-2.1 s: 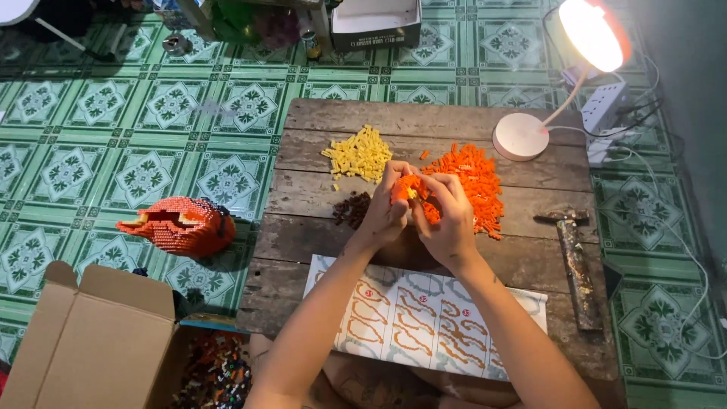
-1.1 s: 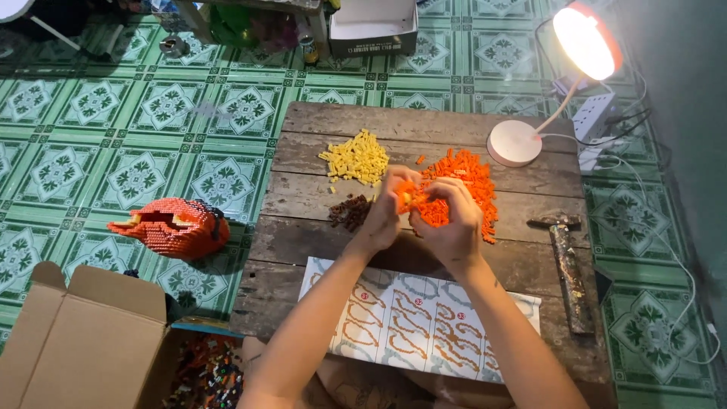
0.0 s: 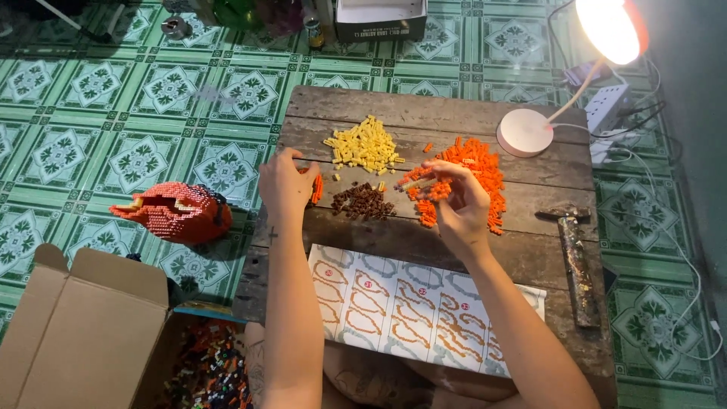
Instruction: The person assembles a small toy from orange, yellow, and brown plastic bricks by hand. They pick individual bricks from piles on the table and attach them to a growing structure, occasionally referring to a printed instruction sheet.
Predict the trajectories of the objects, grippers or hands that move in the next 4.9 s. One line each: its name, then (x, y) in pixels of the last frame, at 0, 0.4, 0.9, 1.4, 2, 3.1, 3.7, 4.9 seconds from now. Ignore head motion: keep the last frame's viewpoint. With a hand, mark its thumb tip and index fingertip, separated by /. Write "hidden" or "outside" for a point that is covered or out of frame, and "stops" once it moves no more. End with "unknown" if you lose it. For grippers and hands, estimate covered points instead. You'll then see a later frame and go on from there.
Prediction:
thin curved orange brick assembly: (421, 182) (415, 171) (409, 171) (407, 169) (411, 167) (392, 163) (405, 171) (418, 172)
left hand: (312, 166)/(299, 161) (422, 184)/(418, 162) (419, 181)/(417, 158) (413, 180)/(416, 147) (418, 179)/(416, 147) (410, 170)/(397, 155) (422, 180)/(412, 170) (423, 182)/(417, 171)
right hand: (429, 187)/(430, 170) (431, 180)/(436, 168) (426, 182)/(427, 178) (428, 184)/(429, 178) (427, 182)/(431, 178) (393, 219)/(396, 214) (429, 187)/(431, 180) (430, 181)/(431, 177)

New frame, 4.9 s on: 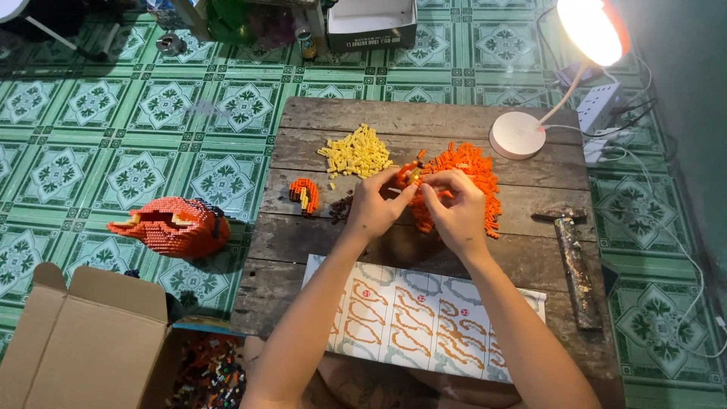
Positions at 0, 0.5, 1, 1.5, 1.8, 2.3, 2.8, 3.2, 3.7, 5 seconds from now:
thin curved orange brick assembly: (410, 175) (411, 171) (416, 173) (421, 187) (423, 192) (408, 180) (412, 183) (416, 182) (421, 187) (413, 178)
left hand: (415, 185)/(409, 174) (411, 180)/(411, 176) (414, 187)/(416, 175) (414, 191)/(420, 178) (417, 198)/(425, 187) (412, 188)/(406, 182) (416, 192)/(408, 184) (415, 191)/(413, 180) (418, 194)/(420, 187) (420, 182)/(420, 183)
right hand: (423, 184)/(423, 180) (423, 184)/(427, 181) (423, 191)/(428, 185) (423, 198)/(430, 192) (425, 198)/(434, 192) (426, 191)/(426, 182) (422, 200)/(428, 192) (423, 196)/(431, 187) (435, 187)/(429, 180) (423, 187)/(426, 177)

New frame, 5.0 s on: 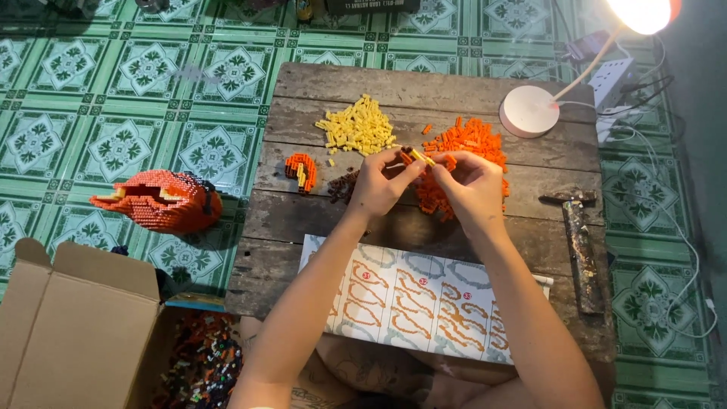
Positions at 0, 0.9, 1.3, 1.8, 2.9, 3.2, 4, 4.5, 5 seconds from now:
thin curved orange brick assembly: (417, 158) (418, 161) (417, 158) (383, 141) (362, 134) (358, 131) (320, 129) (313, 129) (312, 128)
left hand: (424, 163)/(424, 163) (424, 165)/(427, 165) (420, 159)/(419, 167) (391, 142)/(392, 125) (345, 131)/(341, 130) (339, 128)/(334, 127) (308, 129)/(303, 128) (299, 130)/(294, 130) (298, 129)/(293, 128)
right hand: (427, 168)/(430, 157) (433, 171)/(430, 157) (432, 167)/(431, 158) (458, 174)/(444, 166) (416, 149)/(413, 145) (425, 140)/(425, 135) (381, 163)/(387, 158) (375, 166)/(378, 156) (387, 172)/(378, 166)

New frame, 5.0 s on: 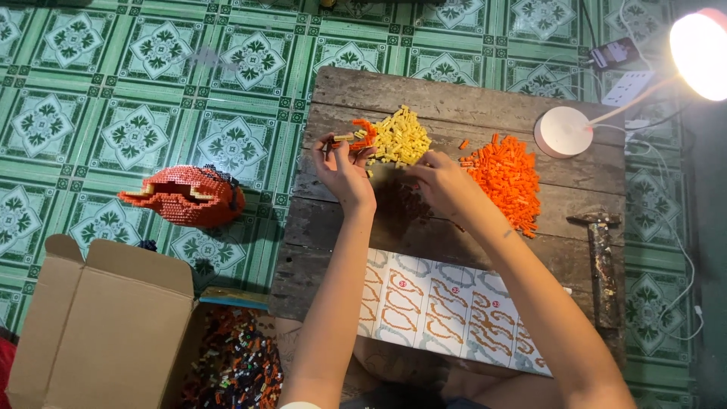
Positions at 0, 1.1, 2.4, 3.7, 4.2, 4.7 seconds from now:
thin curved orange brick assembly: (353, 137) (442, 152) (442, 151) (438, 151) (431, 149) (439, 161)
left hand: (341, 139)/(333, 135) (426, 154)/(417, 149) (423, 148)/(428, 148) (418, 146)/(421, 142) (416, 144)/(410, 133) (434, 157)/(436, 149)
right hand: (420, 183)/(411, 175) (440, 156)/(446, 131) (439, 154)/(440, 147) (425, 154)/(429, 148) (429, 134)/(430, 127) (442, 157)/(445, 146)

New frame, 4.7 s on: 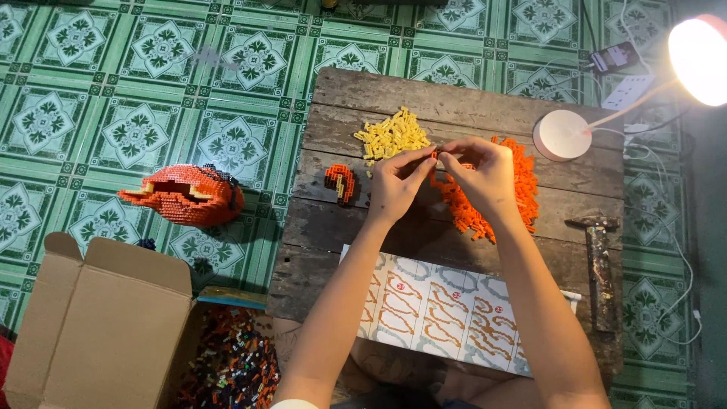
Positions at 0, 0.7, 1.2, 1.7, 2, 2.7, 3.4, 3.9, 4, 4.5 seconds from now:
thin curved orange brick assembly: (438, 162) (442, 180) (448, 186) (450, 194) (446, 197) (425, 212) (443, 158) (443, 156) (444, 158) (453, 167)
left hand: (433, 159)/(435, 150) (440, 166)/(443, 161) (451, 172)/(453, 164) (453, 175)/(457, 169) (448, 178)/(452, 172) (440, 184)/(441, 176) (449, 181)/(442, 150) (446, 176)/(442, 165) (447, 176)/(445, 165) (454, 182)/(448, 168)
right hand: (441, 158)/(445, 148) (446, 165)/(449, 154) (462, 175)/(464, 171) (458, 173)/(470, 171) (454, 178)/(463, 175) (444, 185)/(451, 178) (455, 180)/(459, 172) (462, 181)/(465, 172) (472, 181)/(471, 165) (461, 185)/(461, 182)

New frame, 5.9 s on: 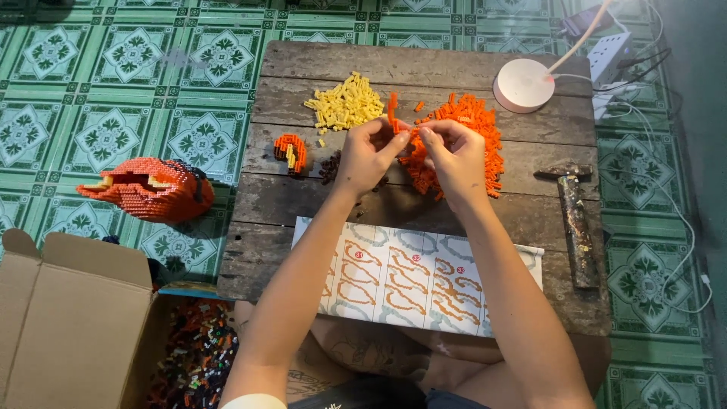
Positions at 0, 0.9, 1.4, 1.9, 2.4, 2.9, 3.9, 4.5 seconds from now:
thin curved orange brick assembly: (396, 120) (393, 128) (393, 129) (417, 144) (400, 125) stops
left hand: (409, 135)/(408, 131) (410, 140)/(411, 140) (413, 140)/(412, 142) (422, 149)/(420, 148) (411, 125)/(416, 129) (408, 132)/(405, 127) (402, 118)/(405, 124) (406, 120)/(398, 124)
right hand: (422, 130)/(419, 127) (416, 136)/(415, 132) (424, 133)/(422, 129) (451, 123)/(446, 120) (440, 128)/(433, 120) (426, 133)/(422, 127) (437, 123)/(428, 115) (423, 133)/(420, 122)

